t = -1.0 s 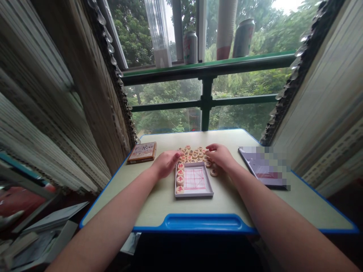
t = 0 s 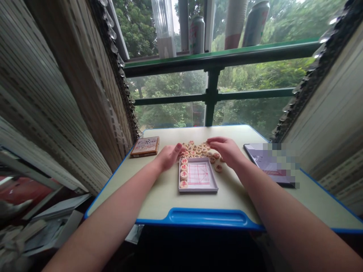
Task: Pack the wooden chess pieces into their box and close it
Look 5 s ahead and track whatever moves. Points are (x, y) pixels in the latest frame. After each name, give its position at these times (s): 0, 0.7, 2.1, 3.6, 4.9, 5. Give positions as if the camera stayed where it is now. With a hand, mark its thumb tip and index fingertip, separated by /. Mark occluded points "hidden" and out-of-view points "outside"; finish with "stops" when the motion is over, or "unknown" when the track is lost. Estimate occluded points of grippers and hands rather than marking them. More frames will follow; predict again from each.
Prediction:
round wooden chess piece with red character: hidden (186, 177) (181, 185) stops
left hand: (181, 142)/(187, 152) (170, 131)/(180, 146) (184, 142)/(185, 158) (187, 147)/(184, 158) (177, 153)/(186, 153) (176, 154)/(184, 155)
right hand: (209, 144)/(206, 141) (187, 183)/(185, 177) (187, 189)/(184, 190) (186, 184)/(184, 187) (193, 148)/(193, 156) (194, 149)/(193, 156)

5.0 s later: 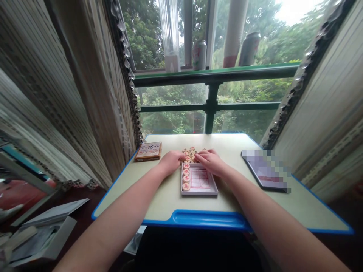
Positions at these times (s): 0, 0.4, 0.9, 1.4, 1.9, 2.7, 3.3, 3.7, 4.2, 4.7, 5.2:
round wooden chess piece with red character: hidden hidden hidden hidden hidden hidden (204, 157) (206, 154) (194, 168) (197, 173) (195, 173)
right hand: (195, 154)/(194, 161) (194, 160)/(192, 164) (196, 158)/(193, 162) (194, 157)/(193, 161) (195, 156)/(194, 160) (198, 156)/(197, 160) (201, 155)/(202, 155) (205, 152)/(206, 152) (193, 168)/(193, 168) (198, 175)/(193, 173) (195, 174)/(193, 172)

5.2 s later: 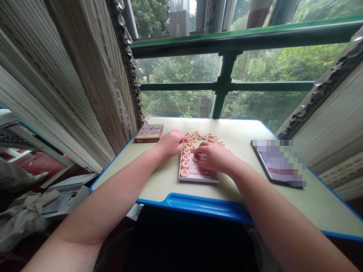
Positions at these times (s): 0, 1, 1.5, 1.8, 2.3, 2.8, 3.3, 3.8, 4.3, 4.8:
left hand: (182, 142)/(187, 144) (184, 148)/(189, 153) (190, 152)/(190, 152) (189, 150)/(190, 151) (187, 150)/(191, 148) (182, 152)/(193, 145) (182, 151)/(193, 144) (186, 131)/(183, 140) (189, 136)/(184, 145) (184, 136)/(184, 144)
right hand: (196, 159)/(194, 157) (192, 156)/(193, 156) (193, 155)/(194, 154) (194, 154)/(193, 154) (195, 151)/(196, 149) (191, 157)/(194, 158) (192, 162)/(193, 162) (215, 136)/(210, 136) (193, 154)/(194, 153) (194, 155)/(192, 155)

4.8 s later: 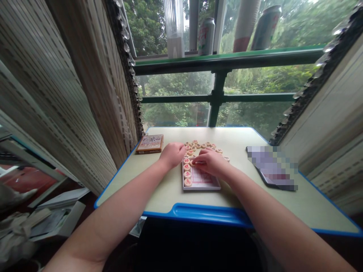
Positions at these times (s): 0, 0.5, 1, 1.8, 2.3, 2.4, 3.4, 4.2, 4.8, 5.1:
round wooden chess piece with red character: hidden hidden hidden (169, 163) (178, 158) stops
round wooden chess piece with red character: hidden hidden hidden hidden hidden hidden (193, 143) (194, 158) (193, 161) (193, 163)
left hand: (185, 146)/(185, 153) (184, 151)/(189, 149) (181, 152)/(190, 148) (168, 155)/(170, 154) (174, 163)/(176, 159) (175, 161)/(178, 158) (183, 147)/(191, 146) (185, 148)/(185, 148) stops
right hand: (195, 164)/(193, 164) (220, 140)/(214, 140) (220, 151)/(212, 149) (201, 154)/(200, 156) (199, 162)/(197, 160) (199, 158)/(197, 157) (195, 142)/(191, 140) (194, 158)/(192, 160) (194, 164)/(192, 163) (195, 164)/(192, 162)

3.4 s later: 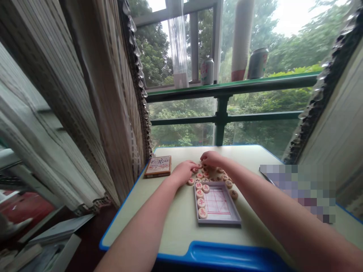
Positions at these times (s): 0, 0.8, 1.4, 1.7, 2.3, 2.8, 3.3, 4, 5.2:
round wooden chess piece with red character: (201, 165) (206, 183) (205, 187) stops
left hand: (192, 169)/(200, 168) (194, 171)/(193, 170) (192, 170)/(192, 172) (192, 171)/(192, 171) (195, 172)/(191, 171) (194, 172)/(191, 171) (197, 171)/(193, 173) (194, 172)/(192, 172) (199, 185)/(201, 185)
right hand: (203, 163)/(199, 161) (206, 183)/(204, 185) (206, 189)/(204, 188) (207, 189)/(204, 187) (205, 190)/(206, 188) (205, 190)/(205, 189) (207, 191)/(204, 182) (208, 189)/(205, 187) (205, 189)/(205, 188)

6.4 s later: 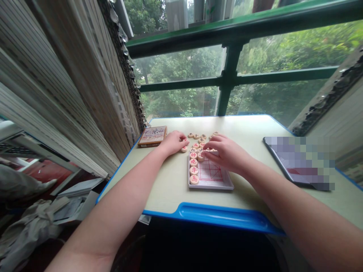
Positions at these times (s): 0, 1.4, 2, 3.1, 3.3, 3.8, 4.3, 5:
round wooden chess piece with red character: hidden (206, 170) (205, 172) (201, 165) stops
left hand: (189, 142)/(186, 141) (194, 139)/(191, 145) (196, 149)/(190, 155) (192, 142)/(186, 148) (192, 142)/(187, 148) (193, 143)/(188, 149) (186, 148)/(191, 148) (187, 143)/(195, 137)
right hand: (203, 151)/(204, 152) (214, 170)/(210, 171) (210, 172)/(210, 172) (204, 166)/(208, 166) (205, 167)/(204, 167) (205, 166)/(203, 167) (225, 140)/(221, 141) (231, 144)/(231, 139)

